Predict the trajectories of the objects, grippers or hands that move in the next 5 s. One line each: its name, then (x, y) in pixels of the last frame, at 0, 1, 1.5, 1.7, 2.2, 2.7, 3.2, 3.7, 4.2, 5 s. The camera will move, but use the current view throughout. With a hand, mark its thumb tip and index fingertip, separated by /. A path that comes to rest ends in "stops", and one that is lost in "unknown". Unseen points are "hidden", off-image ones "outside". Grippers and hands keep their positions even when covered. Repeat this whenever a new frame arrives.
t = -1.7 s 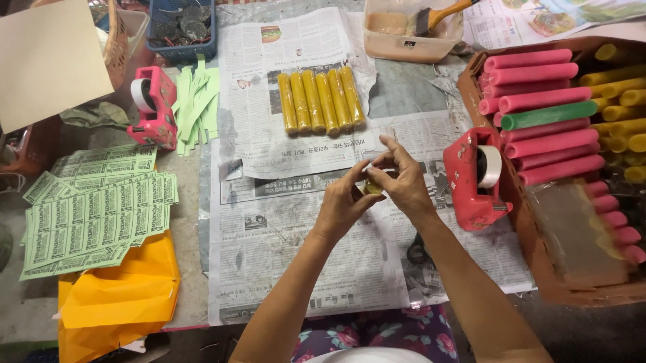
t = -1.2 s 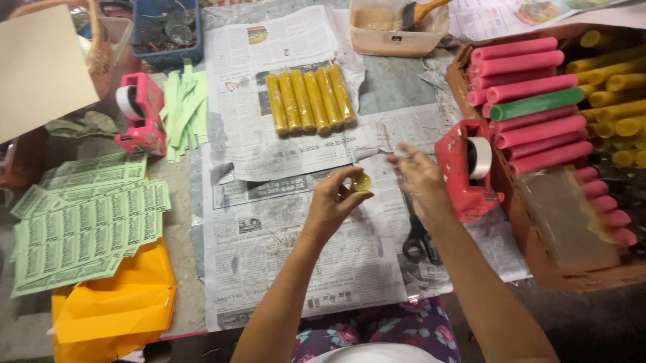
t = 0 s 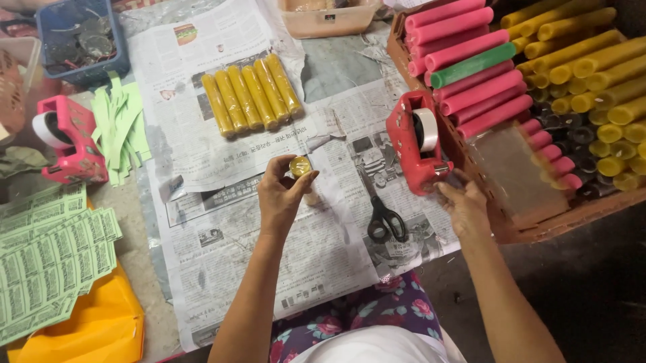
yellow candle wrapped in clear plastic: (304, 178) (300, 174) (304, 173) (309, 174) (314, 181) (309, 186) (322, 189) (326, 171) (310, 169) (301, 174)
left hand: (316, 173)/(295, 158) (319, 173)/(296, 138) (317, 164)/(306, 145) (323, 171)/(315, 152) (324, 189)/(308, 156) (321, 194)/(313, 168) (317, 225)/(327, 205) (321, 217)/(293, 188) (324, 175)/(297, 147) (313, 171)/(296, 151)
right hand: (438, 183)/(454, 171) (316, 146)/(315, 120) (310, 154)/(317, 116) (309, 163)/(319, 118) (305, 158)/(297, 141) (329, 161)/(323, 143) (325, 174)/(312, 176) (317, 159)/(328, 156) (305, 186)/(308, 169) (449, 156)/(462, 135)

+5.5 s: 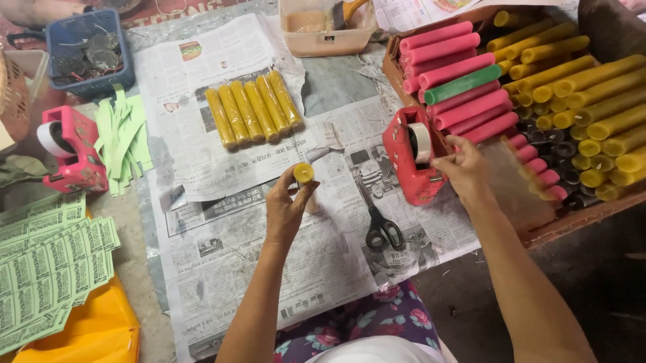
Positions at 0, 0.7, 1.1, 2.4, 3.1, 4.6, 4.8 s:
left hand: (320, 181)/(302, 164) (317, 180)/(299, 163) (308, 174)/(300, 156) (321, 184)/(312, 162) (322, 204)/(316, 175) (314, 179)/(291, 163) (320, 181)/(300, 163)
right hand: (435, 165)/(450, 139) (430, 217)/(440, 210) (335, 173)/(335, 143) (308, 170)/(319, 128) (310, 174)/(304, 160) (429, 212)/(445, 205) (401, 211)/(418, 184)

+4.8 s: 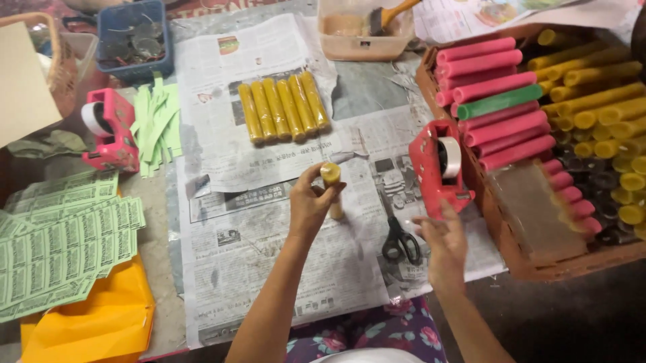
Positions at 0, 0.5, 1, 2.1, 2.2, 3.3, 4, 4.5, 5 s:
yellow candle wrapped in clear plastic: (333, 189) (332, 186) (336, 190) (335, 191) (325, 174) (239, 113) stops
yellow candle: hidden hidden hidden hidden hidden hidden hidden outside (437, 204)
left hand: (346, 184)/(327, 164) (351, 187)/(330, 160) (350, 181)/(342, 164) (346, 208)/(337, 194) (340, 198)/(332, 189) (281, 218)/(271, 198) unknown
right hand: (424, 224)/(445, 199) (355, 162)/(354, 138) (341, 173)/(356, 135) (351, 186)/(358, 167) (355, 193)/(359, 174) (549, 230)/(548, 205) (627, 161)/outside outside (501, 181)/(487, 163)

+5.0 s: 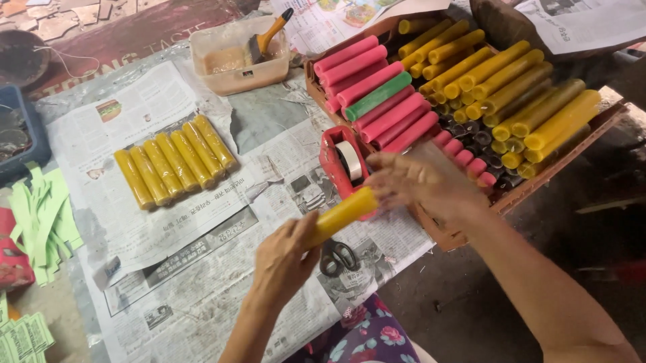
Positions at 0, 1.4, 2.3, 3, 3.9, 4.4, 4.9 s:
yellow candle: (338, 217) (255, 255) (244, 268) (244, 248) (241, 274) (244, 271) (254, 262)
clear plastic wrapping sheet: hidden (416, 146) (218, 251) (248, 272) (237, 268) (242, 265) (253, 260)
left hand: (317, 240)/(317, 218) (255, 274)/(233, 246) (191, 268)/(193, 269) (242, 282)/(245, 281) (241, 290)/(246, 296) (234, 283)/(239, 291) (245, 275)/(241, 276)
right hand: (379, 180)/(367, 165) (452, 130)/(444, 125) (269, 259)/(251, 252) (270, 250)/(252, 235) (264, 272)/(255, 260) (263, 268)/(257, 261) (280, 257)/(270, 245)

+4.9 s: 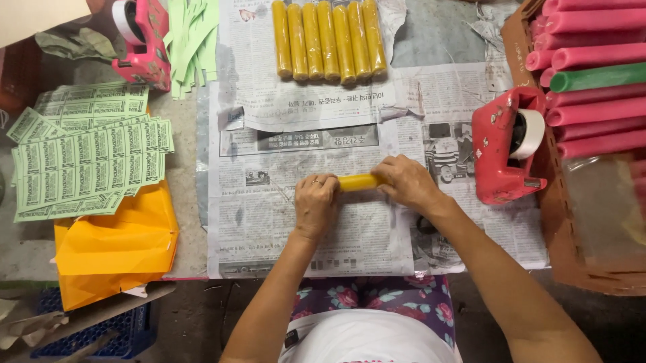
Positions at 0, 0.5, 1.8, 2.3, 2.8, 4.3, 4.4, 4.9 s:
left hand: (339, 189)/(337, 189) (347, 187)/(349, 182) (344, 188)/(346, 178) (341, 184)/(344, 175) (343, 180)/(347, 172) (343, 181)/(347, 173) (344, 183)/(347, 174) (349, 171)/(340, 151)
right hand: (379, 192)/(375, 176) (395, 180)/(389, 164) (513, 201)/(534, 187) (390, 208)/(410, 174) (358, 182)/(377, 151) (356, 192)/(346, 164) (353, 193)/(345, 172) (357, 193)/(353, 179)

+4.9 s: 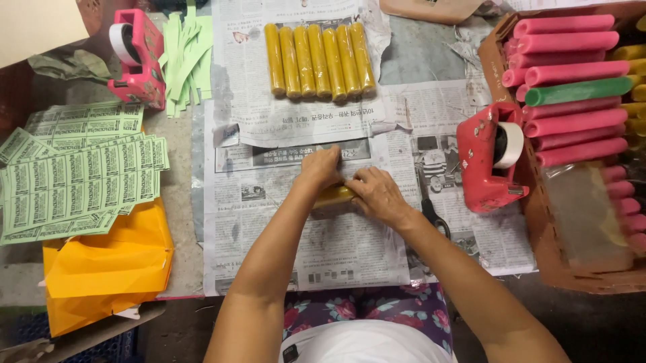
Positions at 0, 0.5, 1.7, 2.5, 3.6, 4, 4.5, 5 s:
yellow candle: (340, 194) (342, 195) (353, 188) (364, 180) (363, 175) (363, 174) (355, 175) (356, 169)
clear plastic wrapping sheet: (340, 195) (342, 196) (353, 189) (364, 181) (363, 176) (363, 175) (355, 176) (356, 170)
left hand: (345, 180)/(335, 161) (344, 183)/(344, 179) (346, 193)/(353, 183) (338, 189)/(355, 178) (344, 186)/(351, 176) (344, 191)/(353, 179) (343, 194)/(354, 184) (333, 198)/(350, 171)
right hand: (354, 201)/(349, 187) (352, 200)/(353, 192) (359, 192)/(356, 181) (534, 186)/(539, 175) (484, 221)/(496, 217) (385, 190)/(396, 167) (354, 177)/(378, 153) (357, 176)/(379, 144)

